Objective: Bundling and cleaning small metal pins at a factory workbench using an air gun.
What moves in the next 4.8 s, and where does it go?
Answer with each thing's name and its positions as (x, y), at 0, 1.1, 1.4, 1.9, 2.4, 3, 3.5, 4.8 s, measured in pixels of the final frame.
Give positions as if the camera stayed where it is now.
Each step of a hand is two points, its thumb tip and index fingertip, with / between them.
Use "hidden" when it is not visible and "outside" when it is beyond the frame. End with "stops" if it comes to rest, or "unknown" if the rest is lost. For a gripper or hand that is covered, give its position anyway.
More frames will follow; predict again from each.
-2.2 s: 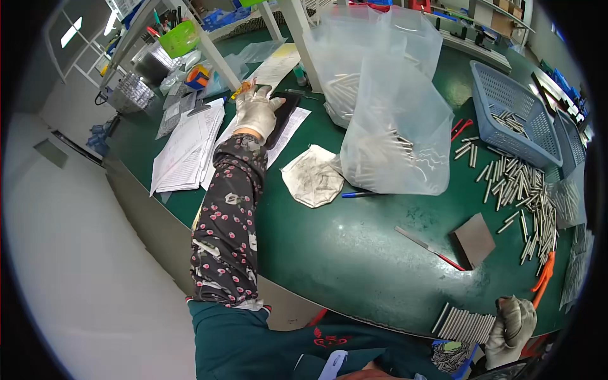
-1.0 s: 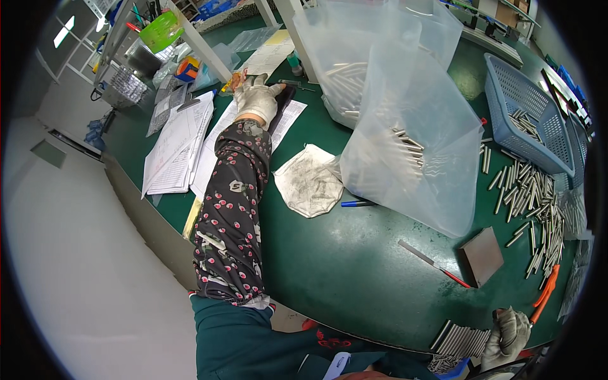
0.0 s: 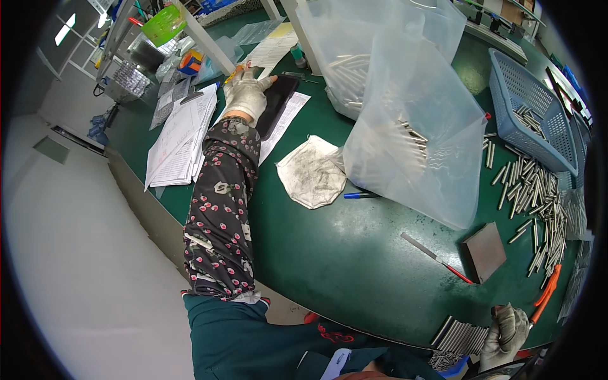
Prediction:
bunch of small metal pins: (463, 336) (463, 336) (463, 336) (468, 325) (468, 329) (456, 323) (444, 320) (444, 318)
left hand: (253, 94)/(272, 78) (247, 179)/(250, 167) (361, 303)/(372, 307) (420, 320)/(434, 305) (419, 326)/(428, 307) (427, 337)/(437, 315) (420, 335)/(442, 313) (422, 331)/(439, 316)
right hand: (501, 317)/(502, 312) (519, 329)/(526, 319) (517, 345)/(523, 338) (507, 337)/(515, 329) (503, 337)/(516, 319) (479, 332)/(490, 320) (437, 330)/(455, 309) (428, 339)/(453, 307)

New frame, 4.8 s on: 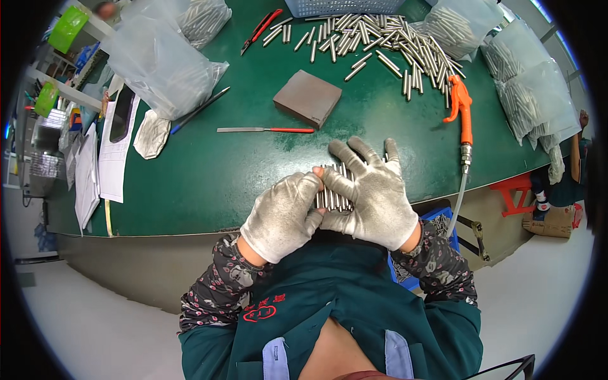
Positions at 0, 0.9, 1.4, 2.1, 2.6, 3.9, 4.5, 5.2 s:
bunch of small metal pins: (334, 189) (335, 204) (350, 197) (338, 200) (347, 198) (341, 200) (321, 202) (320, 201)
left hand: (316, 213)/(318, 186) (301, 198)/(343, 195) (330, 208)/(359, 202) (336, 207)/(360, 205) (332, 202)/(365, 206) (320, 212)/(354, 221) (304, 222)/(297, 238) (304, 230)/(301, 199)
right hand: (323, 215)/(326, 169) (336, 232)/(318, 204) (377, 182)/(383, 151) (355, 187)/(368, 163) (387, 183)/(387, 162) (358, 223)/(367, 152) (316, 222)/(320, 179) (302, 225)/(316, 172)

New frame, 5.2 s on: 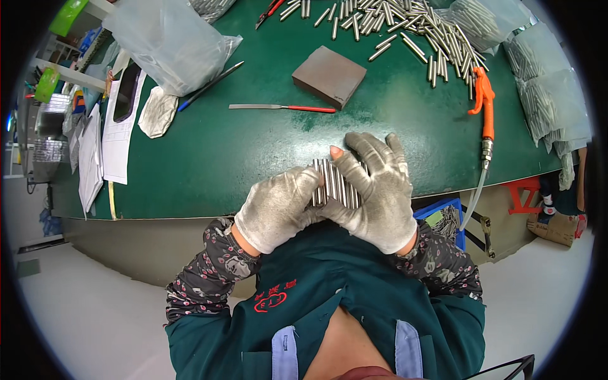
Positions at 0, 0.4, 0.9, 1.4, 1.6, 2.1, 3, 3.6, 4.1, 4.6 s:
bunch of small metal pins: (336, 184) (335, 189) (339, 188) (332, 186) (335, 187) (336, 197) (325, 230) (287, 236) (265, 236) (243, 151)
left hand: (320, 214)/(319, 181) (322, 211)/(321, 183) (319, 204)/(323, 190) (315, 209)/(307, 183) (323, 203)/(312, 184) (310, 243)/(339, 229) (321, 251)/(340, 227) (286, 249)/(287, 216) (273, 252)/(279, 219) (257, 169)/(261, 124)
right hand: (320, 210)/(338, 153) (310, 213)/(327, 152) (324, 214)/(323, 153) (332, 207)/(321, 166) (329, 207)/(322, 163) (332, 219)/(323, 187) (299, 293)/(292, 230) (318, 253)/(310, 242) (334, 197)/(332, 189) (312, 202)/(307, 187)

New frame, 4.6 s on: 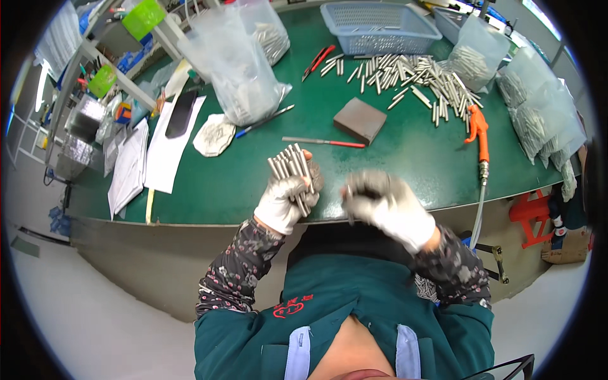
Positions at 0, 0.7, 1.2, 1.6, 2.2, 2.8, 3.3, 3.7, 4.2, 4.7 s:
bunch of small metal pins: (293, 172) (309, 139) (310, 140) (304, 147) (316, 142) (334, 158) (330, 157) (329, 157) (326, 158) (322, 160)
left hand: (304, 185)/(307, 154) (318, 142)/(323, 124) (316, 142)/(326, 125) (313, 147)/(321, 128) (338, 168)/(330, 133) (343, 177)/(339, 140) (342, 177)/(334, 122) (344, 179)/(325, 115) (344, 176)/(323, 112) (335, 176)/(322, 118)
right hand: (346, 210)/(342, 201) (331, 158)/(320, 146) (328, 150)/(324, 134) (304, 190)/(295, 116) (331, 151)/(340, 121) (346, 163)/(346, 145) (341, 167)/(339, 147) (341, 170)/(338, 147) (343, 164)/(342, 150) (448, 131)/(448, 122)

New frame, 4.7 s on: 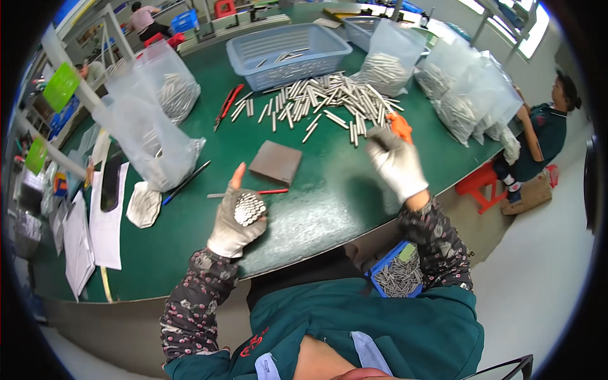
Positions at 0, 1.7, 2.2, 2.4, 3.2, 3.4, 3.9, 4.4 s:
bunch of small metal pins: (249, 209) (264, 198) stops
orange air gun: (399, 127) (383, 170) (336, 177) (332, 176) (339, 162) (340, 162) (336, 173) (357, 172)
left hand: (266, 222)/(241, 166) (277, 213)/(263, 163) (277, 216)/(270, 173) (276, 219)/(267, 170) (276, 215)/(267, 185) (278, 217)/(268, 187) stops
right hand: (371, 148)/(370, 138) (391, 208)/(389, 192) (359, 200)/(360, 171) (358, 193)/(358, 164) (364, 181)/(366, 159) (366, 185)/(365, 164) (364, 188)/(365, 168) (382, 194)/(381, 169)

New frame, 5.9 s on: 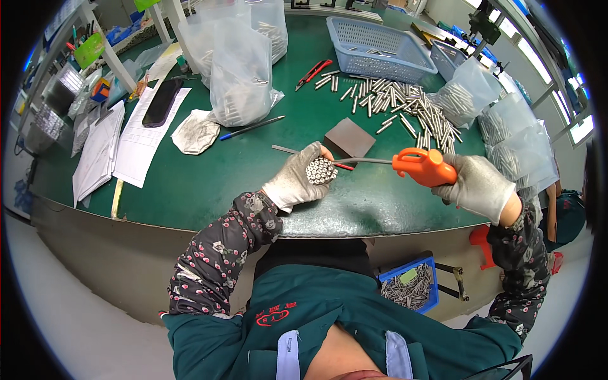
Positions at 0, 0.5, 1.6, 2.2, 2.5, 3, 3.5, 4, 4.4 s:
orange air gun: (426, 167) (414, 162) (476, 163) stops
gray-brown rectangular block: (350, 140) (350, 140) (350, 140) (350, 140) (350, 140) (344, 135) (338, 163) (368, 134) (384, 147)
left hand: (328, 190)/(332, 164) (328, 192)/(334, 145) (320, 194)/(326, 145) (326, 195)/(330, 133) (330, 191)/(324, 123) (329, 193)/(324, 123) (327, 187)/(323, 125) (329, 192)/(323, 122) (326, 191)/(316, 120)
right hand: (436, 192)/(438, 174) (425, 190)/(426, 173) (473, 165)/(482, 166) (325, 181)/(329, 164) (330, 182)/(332, 160) (343, 141)/(351, 120) (338, 156)/(342, 144) (365, 137)/(371, 134) (301, 172)/(324, 140)

